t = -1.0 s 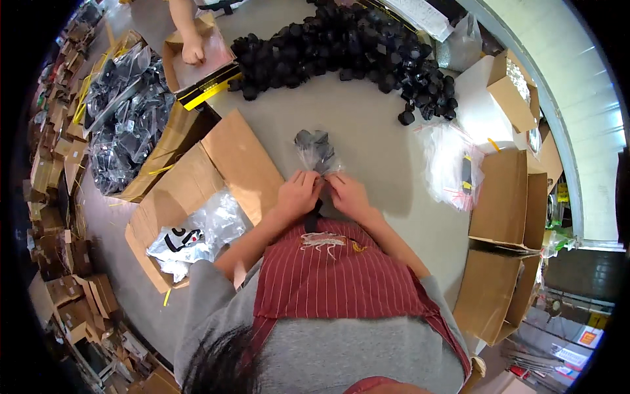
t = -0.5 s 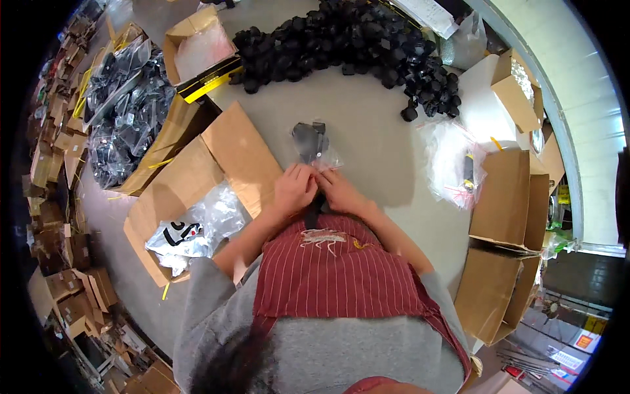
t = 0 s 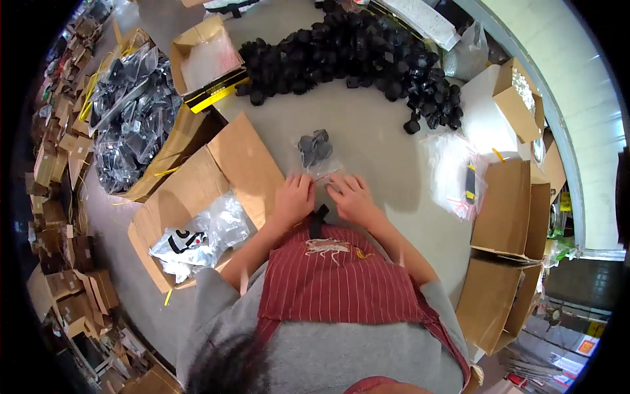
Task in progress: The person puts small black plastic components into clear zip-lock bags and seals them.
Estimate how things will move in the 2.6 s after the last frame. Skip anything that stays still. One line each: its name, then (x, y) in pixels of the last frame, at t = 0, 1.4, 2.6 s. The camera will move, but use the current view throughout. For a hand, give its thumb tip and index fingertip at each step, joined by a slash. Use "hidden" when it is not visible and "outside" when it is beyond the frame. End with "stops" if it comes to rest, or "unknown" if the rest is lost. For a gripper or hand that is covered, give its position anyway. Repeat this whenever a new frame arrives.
clear zip-lock bag of black plastic parts: (317, 154) (350, 189) (404, 214)
left hand: (312, 185)/(309, 182) (345, 175)/(344, 168) (362, 164)/(365, 166)
right hand: (339, 200)/(326, 185) (365, 184)/(370, 185) (431, 234)/(430, 222)

